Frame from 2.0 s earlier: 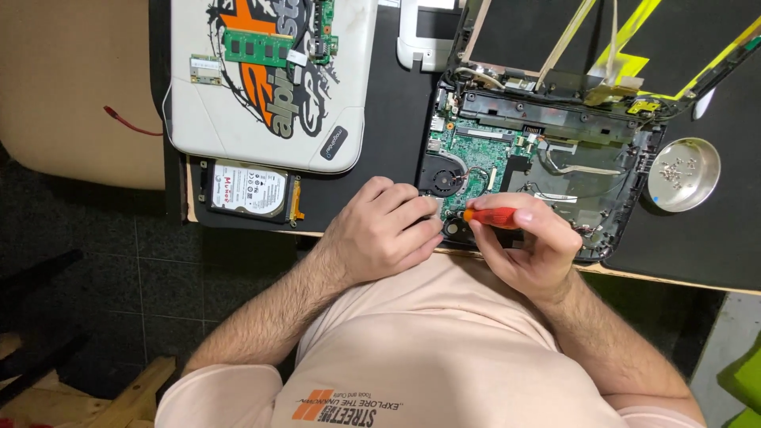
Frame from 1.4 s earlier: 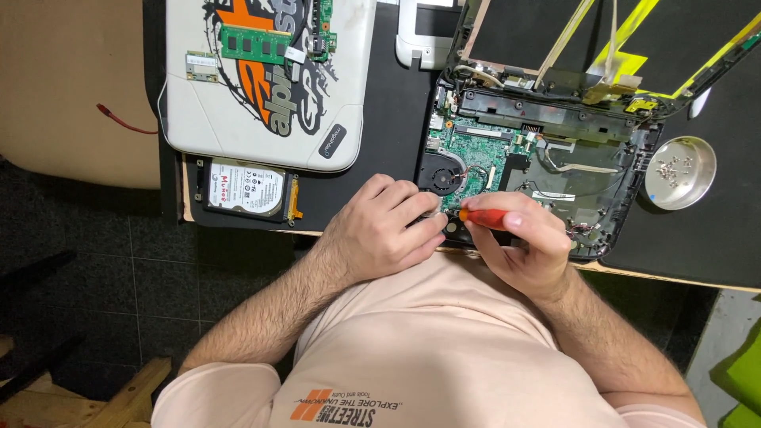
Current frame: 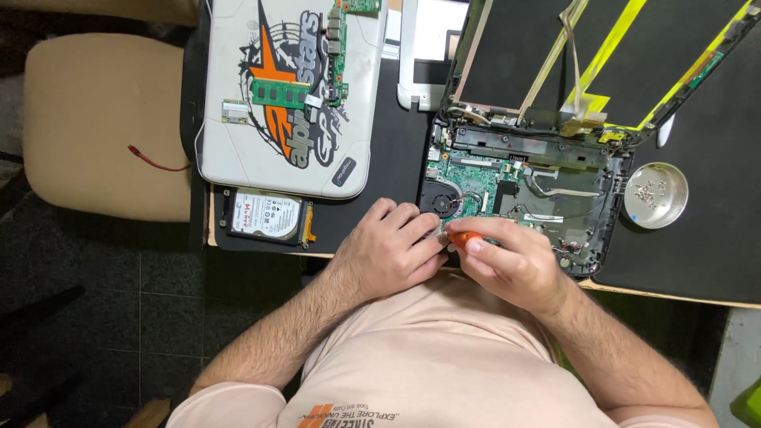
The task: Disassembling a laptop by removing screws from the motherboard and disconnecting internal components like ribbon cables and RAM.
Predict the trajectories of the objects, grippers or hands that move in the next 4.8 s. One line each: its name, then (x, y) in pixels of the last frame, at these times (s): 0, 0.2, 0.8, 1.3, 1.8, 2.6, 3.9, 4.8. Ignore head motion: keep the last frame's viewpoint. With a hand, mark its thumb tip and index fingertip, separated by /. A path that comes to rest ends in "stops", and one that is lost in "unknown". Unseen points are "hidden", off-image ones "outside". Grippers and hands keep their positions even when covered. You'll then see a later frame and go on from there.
left hand: (448, 252)/(440, 241) (447, 254)/(443, 240) (448, 254)/(440, 241) (448, 258)/(441, 243) (445, 256)/(439, 244) (445, 256)/(437, 244) (439, 243)/(425, 243) (441, 244)/(427, 242)
right hand: (458, 242)/(467, 242) (458, 240)/(466, 243) (453, 245)/(462, 253) (456, 250)/(475, 249) (455, 240)/(465, 236) (457, 245)/(472, 246) (500, 245)/(485, 255) (485, 245)/(486, 257)

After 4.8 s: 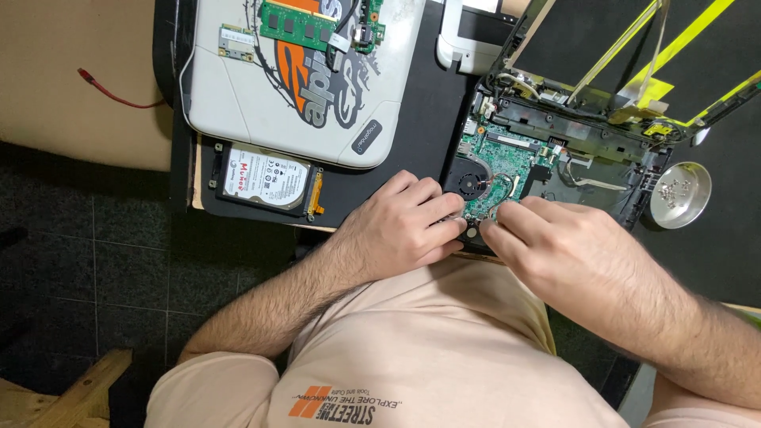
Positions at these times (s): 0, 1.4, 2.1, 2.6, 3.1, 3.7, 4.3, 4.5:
orange-red screwdriver: hidden (486, 225) (612, 290) outside (760, 221) (754, 217) outside outside
left hand: (465, 229)/(450, 225) (467, 233)/(456, 223) (474, 221)/(473, 220) (485, 204)/(462, 209) (488, 198)/(466, 206) stops
right hand: (513, 234)/(514, 248) (494, 226)/(521, 241) (595, 291)/(587, 277) (758, 229)/outside (732, 207)/outside (726, 204)/outside (734, 204)/outside (741, 203)/outside

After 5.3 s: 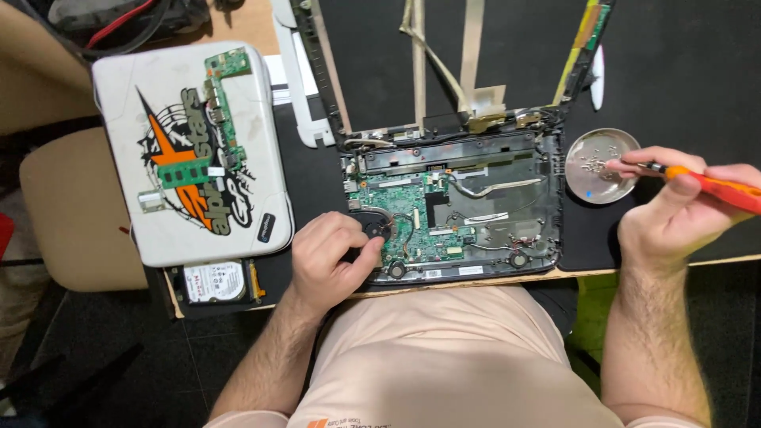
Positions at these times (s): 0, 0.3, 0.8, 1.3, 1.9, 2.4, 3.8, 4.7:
orange-red screwdriver: (708, 185) (705, 186) (720, 184) (722, 177) (687, 122) hidden (395, 150) (398, 151)
left hand: (379, 235)/(363, 250) (379, 234)/(362, 251) (375, 240)/(364, 252) (375, 240)/(365, 255) (373, 240)/(340, 269) (350, 177)/(344, 167) (353, 163)/(349, 164) (354, 164)/(348, 162)
right hand: (690, 172)/(707, 175) (697, 177)/(698, 167) (715, 173)/(697, 169) (697, 173)/(671, 167) (674, 135)/(706, 110) unknown

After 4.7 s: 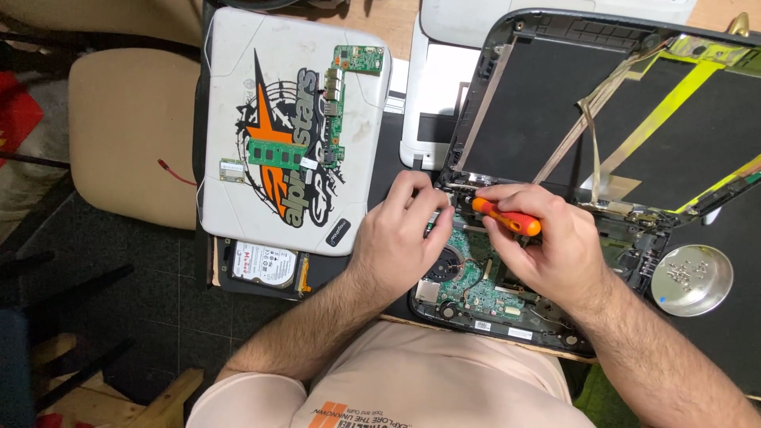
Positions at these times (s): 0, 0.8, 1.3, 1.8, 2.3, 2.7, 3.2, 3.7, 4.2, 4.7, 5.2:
orange-red screwdriver: (503, 216) (504, 220) (474, 222) (457, 207) (478, 206) (475, 210) (476, 210) (473, 195) (479, 209) (475, 221) (477, 224)
left hand: (446, 207)/(441, 204) (443, 209)/(434, 183) (445, 210)/(435, 167) (447, 215)/(436, 169) (445, 208)/(436, 171) (444, 211)/(436, 172) (444, 212)/(436, 172) (444, 211)/(434, 174) (441, 206)/(434, 174) (440, 210)/(434, 170) (441, 210)/(436, 164)
right hand: (485, 214)/(503, 206) (485, 218)/(503, 211) (464, 222)/(473, 212) (451, 213)/(455, 193) (471, 212)/(481, 190) (470, 217)/(478, 196) (470, 216)/(477, 194) (464, 196)/(474, 178) (469, 208)/(483, 197) (466, 220)/(478, 212) (468, 223)/(479, 217)

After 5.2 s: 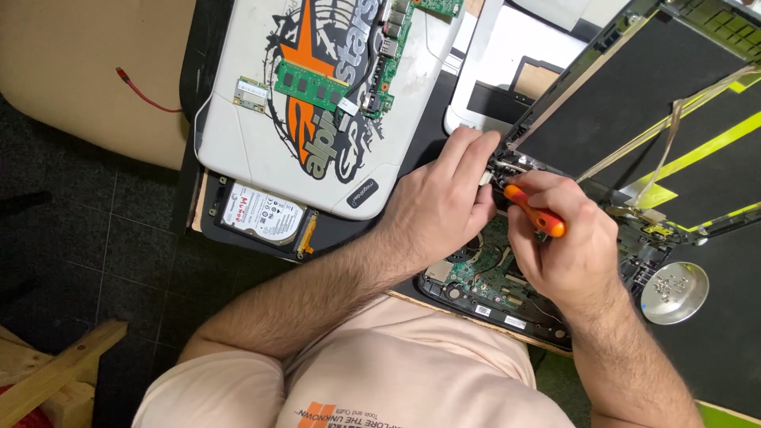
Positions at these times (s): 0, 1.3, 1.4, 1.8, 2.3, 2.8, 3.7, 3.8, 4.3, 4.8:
orange-red screwdriver: (531, 209) (530, 203) (532, 203) (529, 206) (527, 200) (529, 203) (524, 193) (525, 194) (602, 216) (650, 296)
left hand: (481, 189)/(495, 138) (479, 186)/(497, 130) (480, 184)/(497, 130) (485, 182)/(499, 121) (488, 185)/(499, 125) (481, 185)/(501, 125) (494, 185)/(501, 128) (494, 185)/(501, 128) (465, 190)/(497, 128) (459, 237)/(466, 226)
right hand: (518, 207)/(541, 202) (519, 199)/(540, 194) (519, 200)/(539, 194) (518, 201)/(538, 198) (516, 198)/(535, 190) (515, 202)/(538, 191) (517, 189)/(534, 180) (518, 190)/(536, 182) (576, 212)/(634, 203) (634, 297)/(654, 281)

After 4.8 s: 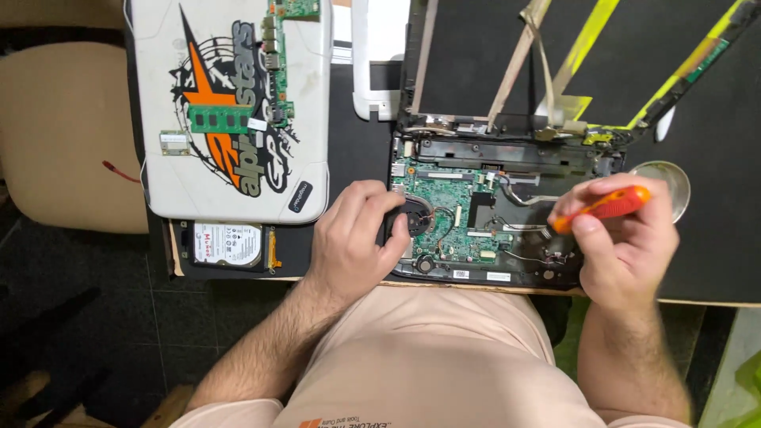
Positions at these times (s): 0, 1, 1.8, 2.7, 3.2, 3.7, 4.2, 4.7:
orange-red screwdriver: (597, 208) (517, 185) (510, 192) (557, 181) (539, 183) (535, 181) (530, 182) (568, 174)
left hand: (398, 210)/(398, 198) (483, 180)/(470, 176) (492, 201)/(489, 189) (489, 203)/(488, 198) (496, 227)/(486, 192) (495, 219)/(484, 187) (493, 221)/(485, 188) (458, 208)/(452, 182)
right hand: (580, 214)/(598, 192) (511, 193)/(510, 173) (504, 187)/(508, 180) (533, 187)/(535, 169) (514, 188)/(539, 174) (510, 185)/(543, 170) (505, 179)/(525, 173) (531, 176)/(577, 150)

